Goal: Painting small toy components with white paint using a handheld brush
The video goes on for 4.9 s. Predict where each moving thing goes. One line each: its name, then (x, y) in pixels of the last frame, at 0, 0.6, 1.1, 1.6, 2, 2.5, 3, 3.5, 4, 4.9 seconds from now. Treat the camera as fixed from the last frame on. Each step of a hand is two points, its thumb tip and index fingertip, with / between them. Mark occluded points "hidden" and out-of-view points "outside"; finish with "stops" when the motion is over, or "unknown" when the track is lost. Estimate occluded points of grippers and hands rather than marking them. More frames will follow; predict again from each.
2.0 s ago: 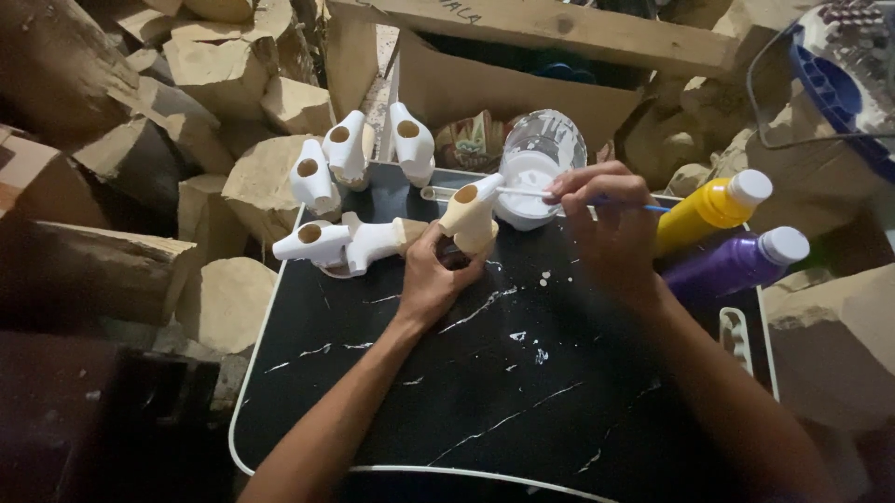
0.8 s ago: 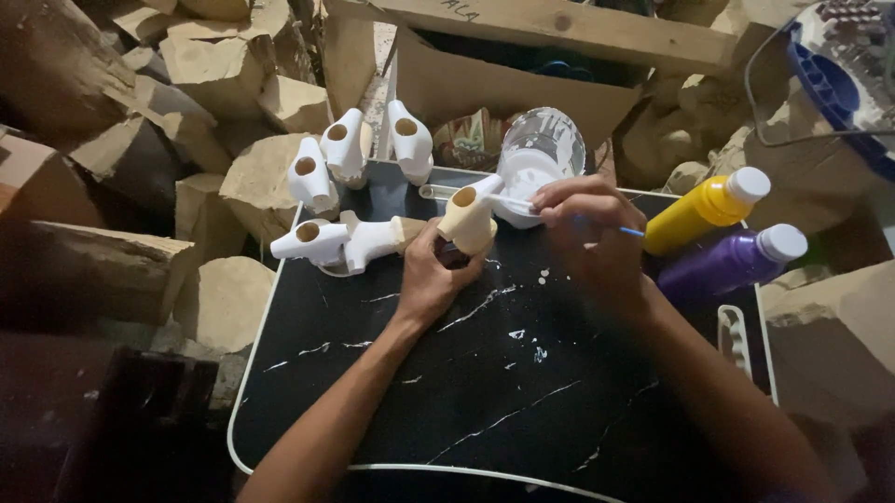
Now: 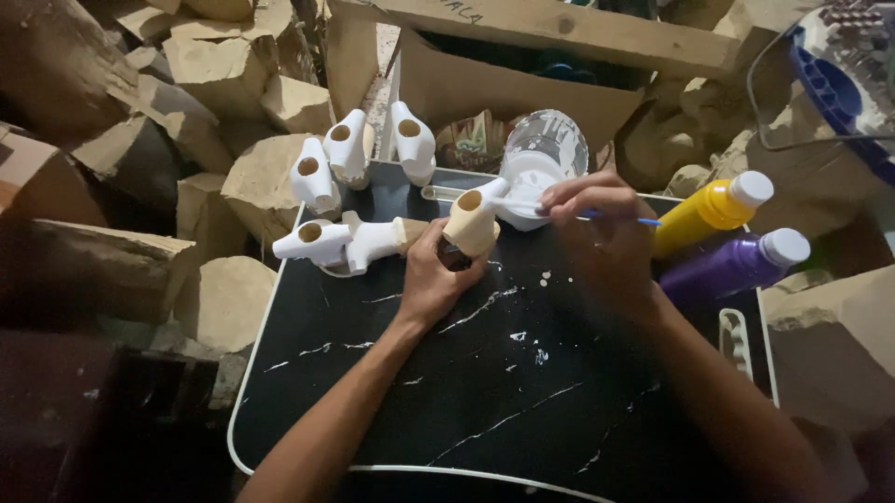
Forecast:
thin blue paintbrush: (576, 212) (581, 199) (560, 226) (580, 198) (555, 235) (565, 217) (571, 206) (543, 249) (560, 228) (580, 206)
right hand: (550, 203)/(565, 215) (566, 190)/(572, 204) (537, 220)/(546, 231) (566, 184)/(569, 199) (528, 225)/(538, 236) (551, 205)/(550, 215) (557, 199)/(559, 209) (516, 246)/(524, 254) (533, 222)/(537, 228) (555, 195)/(564, 203)

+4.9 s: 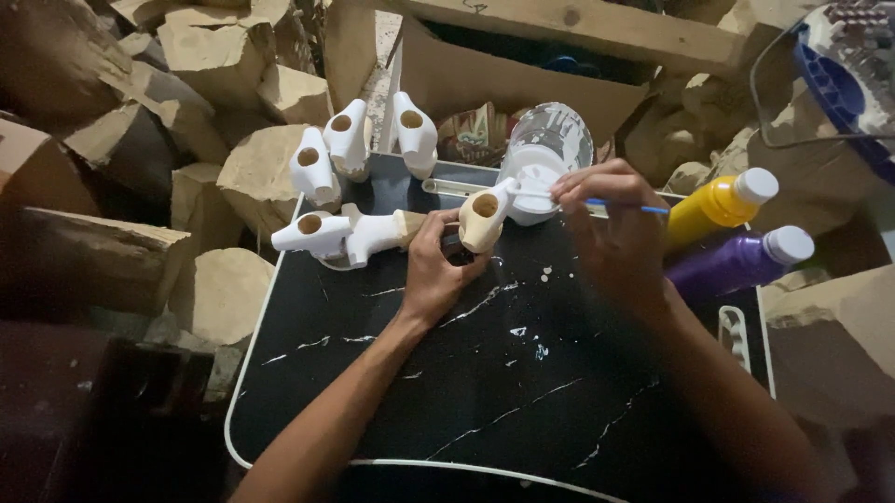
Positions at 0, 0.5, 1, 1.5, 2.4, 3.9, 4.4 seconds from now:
thin blue paintbrush: (587, 201) (593, 192) (592, 190) (595, 189) (573, 205) (620, 154) (585, 159)
right hand: (561, 190)/(570, 198) (568, 184)/(578, 187) (570, 182)/(583, 186) (572, 180)/(588, 184) (549, 202)/(569, 198) (605, 142)/(627, 151) (585, 149)/(597, 146)

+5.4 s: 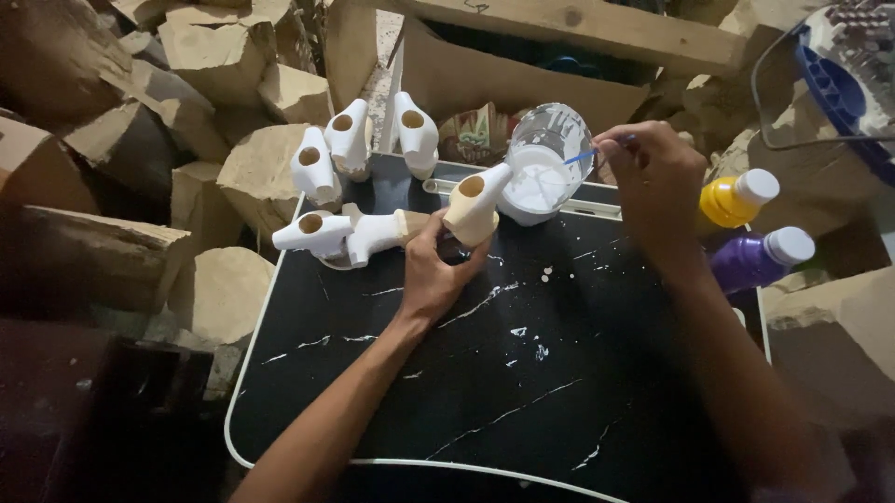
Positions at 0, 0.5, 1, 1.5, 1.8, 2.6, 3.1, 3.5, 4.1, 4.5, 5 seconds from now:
thin blue paintbrush: (587, 154) (609, 140) (617, 127) (616, 167) (611, 181) (605, 183) (602, 181) (598, 183) (600, 176) (599, 181) (591, 196)
right hand: (607, 134)/(608, 136) (651, 110)/(645, 116) (639, 119)/(646, 107) (675, 150)/(663, 139) (619, 166)/(635, 155) (605, 169)/(628, 158) (610, 165)/(622, 157) (602, 170)/(613, 161) (603, 164)/(614, 157) (596, 166)/(606, 164) (587, 182)/(597, 177)

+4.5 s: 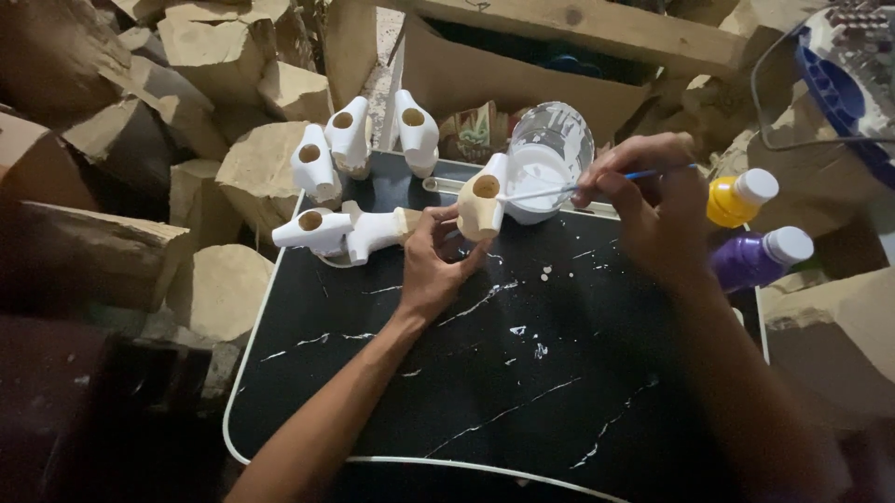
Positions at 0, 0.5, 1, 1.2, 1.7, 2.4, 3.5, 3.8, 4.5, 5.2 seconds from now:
thin blue paintbrush: (598, 182) (590, 196) (600, 181) (589, 190) (591, 181) (600, 174) (605, 175) (603, 175) (612, 166) (622, 186)
right hand: (596, 167)/(606, 164) (587, 183)/(597, 178) (606, 164)/(613, 166) (591, 173)/(600, 174) (598, 166)/(600, 167) (608, 160)/(612, 162) (613, 158)/(616, 159) (606, 155)/(610, 161) (625, 145)/(633, 143) (631, 170)/(639, 168)

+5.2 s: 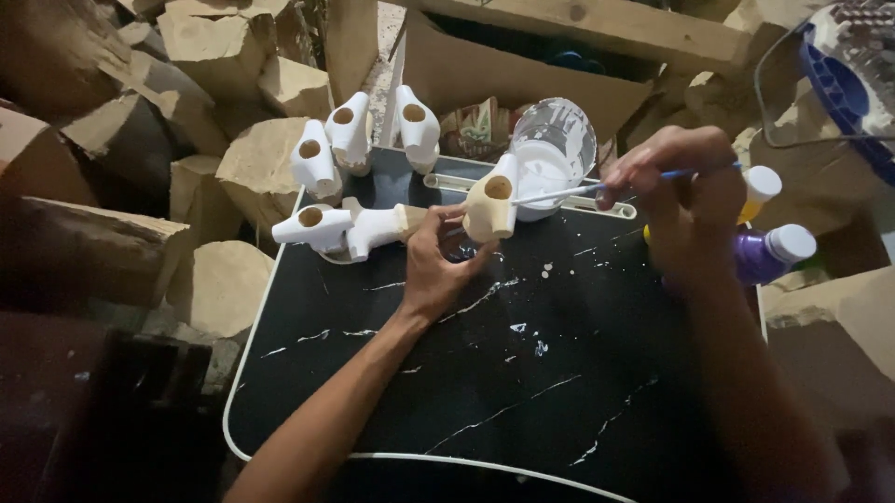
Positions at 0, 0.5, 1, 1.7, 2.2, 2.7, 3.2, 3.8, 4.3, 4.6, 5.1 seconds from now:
thin blue paintbrush: (625, 183) (601, 197) (601, 194) (602, 188) (606, 182) (612, 172) (586, 155) (580, 157) (586, 158) (630, 136) (623, 193)
right hand: (634, 167)/(642, 165) (594, 185)/(595, 185) (599, 184)/(596, 180) (606, 174)/(605, 169) (609, 163)/(614, 161) (619, 150)/(625, 149) (581, 149)/(597, 144) (581, 149)/(592, 144) (585, 146)/(601, 140) (646, 113)/(661, 116) (628, 198)/(653, 174)

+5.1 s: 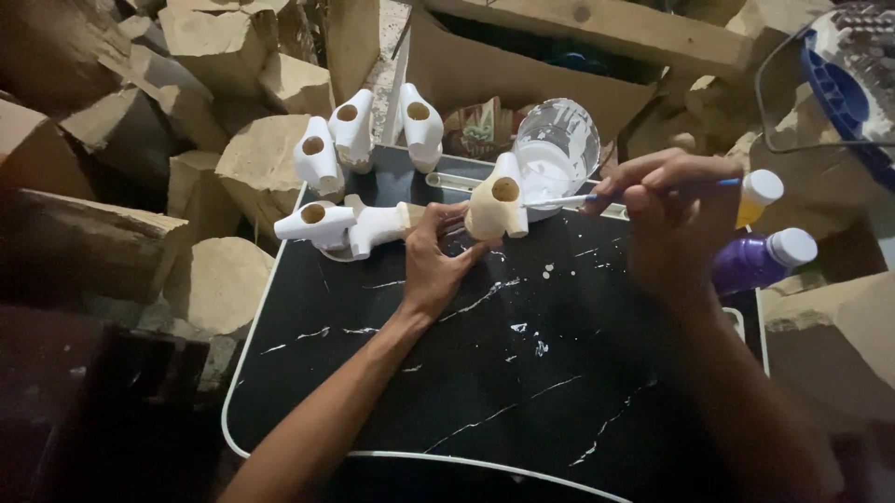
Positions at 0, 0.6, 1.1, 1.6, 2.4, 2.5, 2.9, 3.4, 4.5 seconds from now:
thin blue paintbrush: (629, 193) (620, 198) (616, 195) (618, 194) (610, 191) (614, 188) (612, 200) (620, 197) (602, 203)
right hand: (634, 197)/(658, 175) (621, 190)/(647, 181) (618, 185)/(643, 179) (615, 180)/(622, 186) (606, 174)/(607, 191) (612, 171)/(615, 185) (601, 182)/(600, 205) (619, 187)/(630, 179) (592, 189)/(604, 198)

